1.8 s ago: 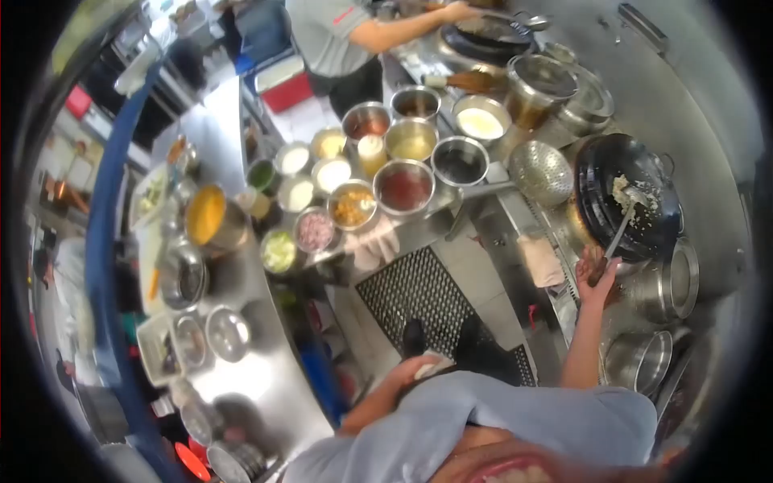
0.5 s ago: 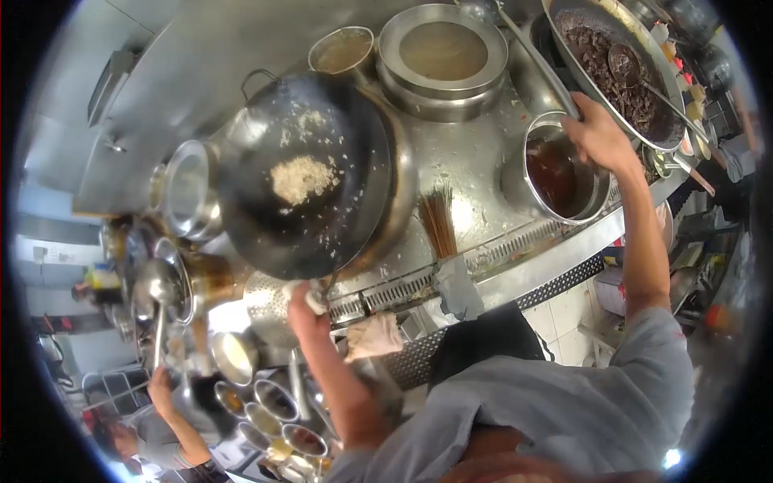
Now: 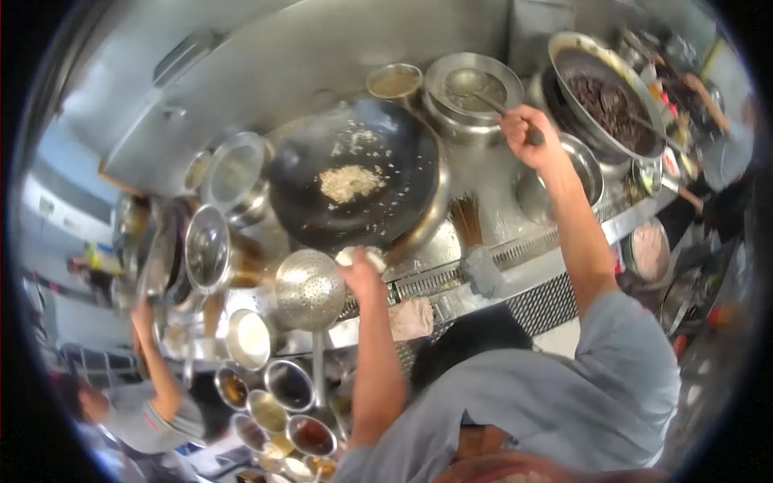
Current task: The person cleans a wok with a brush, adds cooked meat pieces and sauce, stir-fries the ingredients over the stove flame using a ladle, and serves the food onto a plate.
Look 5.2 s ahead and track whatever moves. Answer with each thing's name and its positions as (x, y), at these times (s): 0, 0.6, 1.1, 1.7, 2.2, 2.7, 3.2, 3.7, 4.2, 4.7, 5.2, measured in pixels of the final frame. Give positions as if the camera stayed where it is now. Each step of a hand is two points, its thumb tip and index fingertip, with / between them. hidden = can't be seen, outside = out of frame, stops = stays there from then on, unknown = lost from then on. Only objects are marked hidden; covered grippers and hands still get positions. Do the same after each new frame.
black wok: (353, 176) (349, 204) stops
long steel ladle: (495, 106) (410, 204) hidden hidden hidden hidden hidden hidden hidden (425, 216) (544, 87)
off-white folded cloth: (361, 257) (438, 463) (522, 429) (590, 384) (570, 481) (567, 482) outside outside outside hidden hidden
left hand: (360, 248)/(355, 247) (441, 450)/(436, 454) (562, 373)/(562, 373) (584, 383)/(584, 383) (565, 473)/(565, 479) (563, 475)/(563, 480) outside (543, 457)/(529, 451) (496, 467)/(479, 464) (520, 400)/(503, 391) (427, 315)/(424, 309)
right hand: (514, 111)/(505, 116) (450, 217)/(441, 212) (357, 397)/(331, 395) outside outside/(554, 480) outside/(555, 482) (487, 383)/(479, 380) (519, 410)/(517, 405) (413, 285)/(390, 262) (444, 231)/(455, 235) (558, 132)/(554, 129)

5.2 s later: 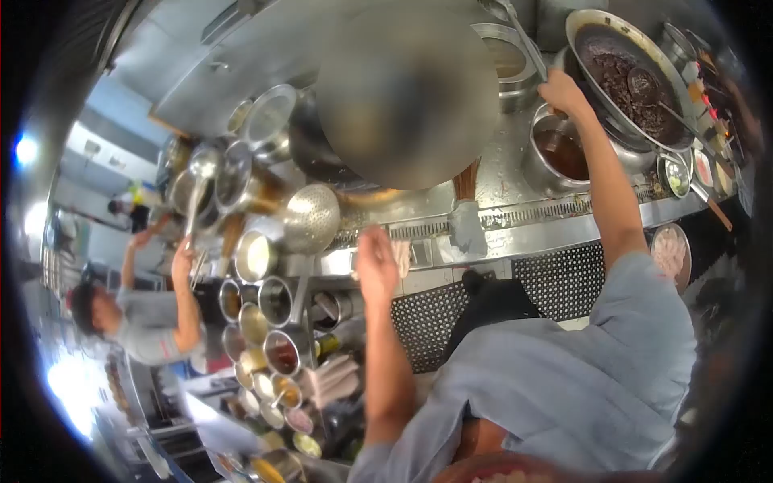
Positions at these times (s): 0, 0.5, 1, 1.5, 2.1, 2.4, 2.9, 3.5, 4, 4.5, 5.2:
black wok: (344, 139) (364, 120) stops
long steel ladle: (527, 42) (503, 62) (378, 143) (344, 155) (339, 165) (323, 167) (321, 191) (319, 188) (312, 187) (300, 146) (300, 163)
bamboo wok brush: (465, 208) (465, 208) (465, 208) (465, 208) (466, 192) (468, 141) (359, 138) (347, 117) (354, 47) (322, 29) (313, 11)
left hand: (382, 241)/(381, 236) (365, 190)/(365, 179) (371, 113)/(376, 114) (326, 162)/(338, 159) (312, 189)/(332, 182) (294, 192)/(313, 185) (307, 205)/(319, 197) (312, 204)/(323, 196) (299, 242)/(291, 232) (302, 208)/(293, 206) (303, 224)/(295, 227)
right hand: (541, 87)/(542, 86) (503, 64)/(504, 69) (365, 176)/(362, 183) (318, 183)/(315, 179) (453, 228)/(472, 204) (473, 171)/(491, 152) (373, 133)/(369, 119) (360, 129)/(358, 112) (365, 59)/(371, 41) (348, 68)/(344, 29) (355, 31)/(331, 14)

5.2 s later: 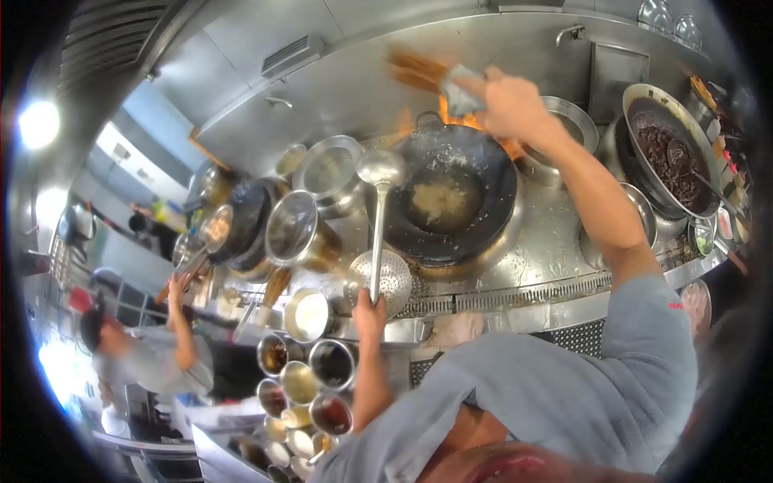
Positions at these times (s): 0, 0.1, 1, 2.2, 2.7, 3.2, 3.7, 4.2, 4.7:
long steel ladle: (378, 229) (380, 231) (374, 211) (372, 293) (377, 303) stops
bamboo wok brush: (440, 80) (405, 94) (440, 153) (425, 241) (442, 242) (432, 219) (430, 216) (430, 217) (431, 191)
left hand: (382, 296)/(373, 297) (381, 300)/(372, 303) (401, 282)/(394, 284) (374, 336)/(367, 328) (392, 338)/(389, 331) (389, 309)/(389, 297) (415, 314)/(416, 314) (419, 331)/(425, 328) (411, 310)/(414, 305)
right hand: (490, 116)/(465, 90) (475, 112)/(444, 84) (489, 153)/(473, 132) (444, 242)/(443, 225) (455, 235)/(455, 221) (447, 207)/(454, 206) (442, 215)/(441, 202) (457, 230)/(455, 214) (455, 208)/(450, 199)

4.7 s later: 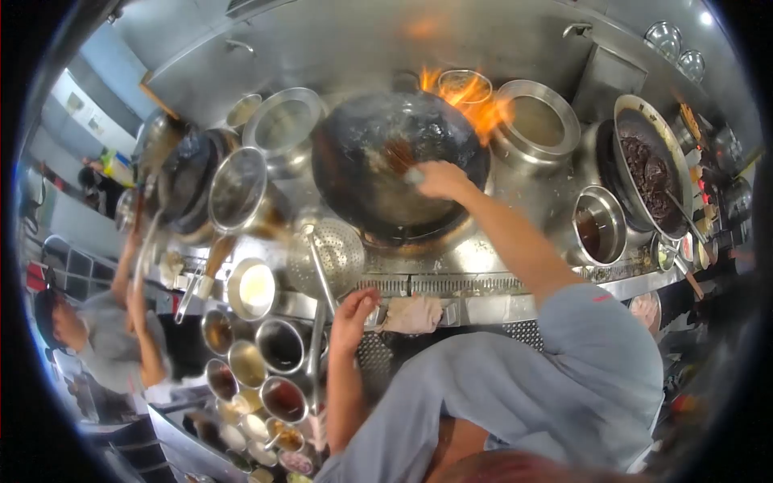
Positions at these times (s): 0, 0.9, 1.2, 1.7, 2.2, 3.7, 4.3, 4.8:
black wok: (400, 165) (400, 165) (400, 165) (398, 165) (393, 166) (405, 185) (404, 167) (403, 165)
bamboo wok brush: (405, 165) (396, 193) (376, 187) (414, 191) (421, 227) (500, 141) (450, 95) (467, 91)
left hand: (370, 298)/(373, 291) (354, 323)/(361, 319) (360, 324)/(365, 320) (359, 230)/(366, 230) (359, 234)/(363, 247) (369, 240)/(376, 255) (393, 249)/(381, 245) (417, 264)/(408, 237)
right hand: (426, 186)/(421, 175) (416, 202)/(413, 182) (392, 196)/(395, 177) (438, 206)/(432, 189) (437, 254)/(430, 242) (515, 163)/(515, 149) (456, 122)/(460, 112) (478, 134)/(479, 122)

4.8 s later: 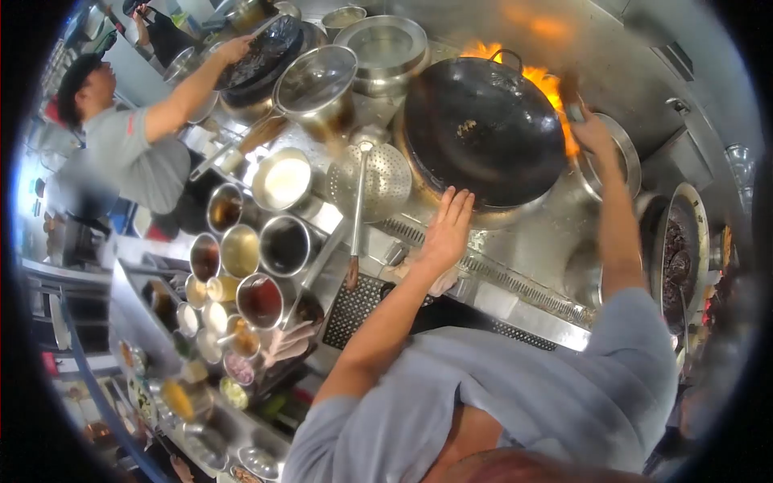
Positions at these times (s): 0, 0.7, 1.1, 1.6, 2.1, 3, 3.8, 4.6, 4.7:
empty steel bowl: (260, 462) (260, 462) (260, 462) (260, 462) (260, 462) outside outside stops
steel bowl for meat pieces: hidden (247, 478) (247, 478) (247, 478) (247, 478) (247, 476) (283, 456) (272, 473) (258, 463)
left hand: (467, 222)/(472, 194) (419, 405)/(418, 406) (454, 415)/(453, 416) (441, 445)/(438, 444) (333, 475)/(325, 467) outside (299, 480)/(299, 474) (325, 478)/(326, 477) (333, 471)/(335, 470)
right hand: (564, 140)/(568, 130) (496, 273)/(498, 260) (462, 307)/(467, 293) (399, 421)/(399, 420) (289, 460)/(284, 450) (240, 469)/(242, 463) (267, 447)/(262, 442) (257, 465)/(253, 462) (247, 455)/(242, 451)

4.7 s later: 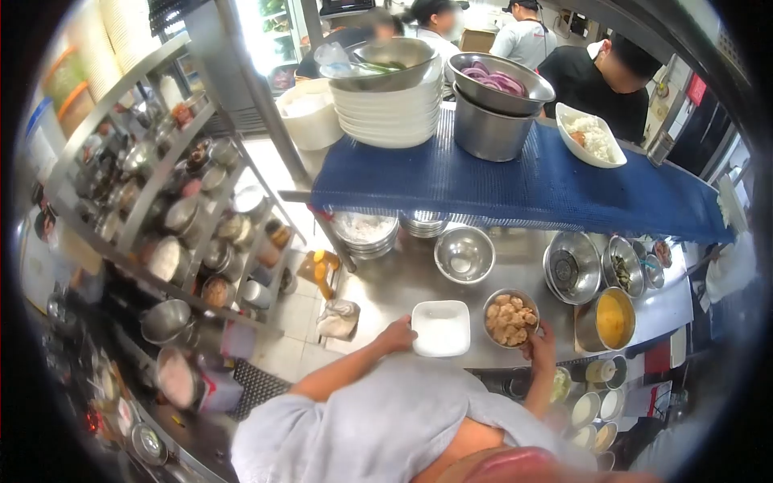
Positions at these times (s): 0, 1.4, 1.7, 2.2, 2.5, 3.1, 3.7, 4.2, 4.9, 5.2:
off-white folded cloth: (338, 319) (352, 328) (444, 318) (433, 331) (490, 291) (396, 317) (383, 335) (407, 375) (317, 413) (307, 394)
left hand: (416, 331)/(414, 324) (375, 312)/(372, 297) (433, 288)/(474, 304) (426, 311)/(446, 319) (461, 288)/(461, 256) (379, 303)/(393, 291) (372, 322)/(377, 305) (416, 360)/(419, 342) (312, 426)/(331, 414) (304, 403)/(313, 398)
right hand: (528, 332)/(533, 323) (532, 344)/(528, 344) (531, 345)/(526, 345) (469, 410)/(473, 411) (492, 302)/(499, 279) (404, 313)/(418, 298) (396, 332)/(411, 324) (402, 375)/(412, 360) (324, 429)/(325, 419) (352, 445)/(361, 445)

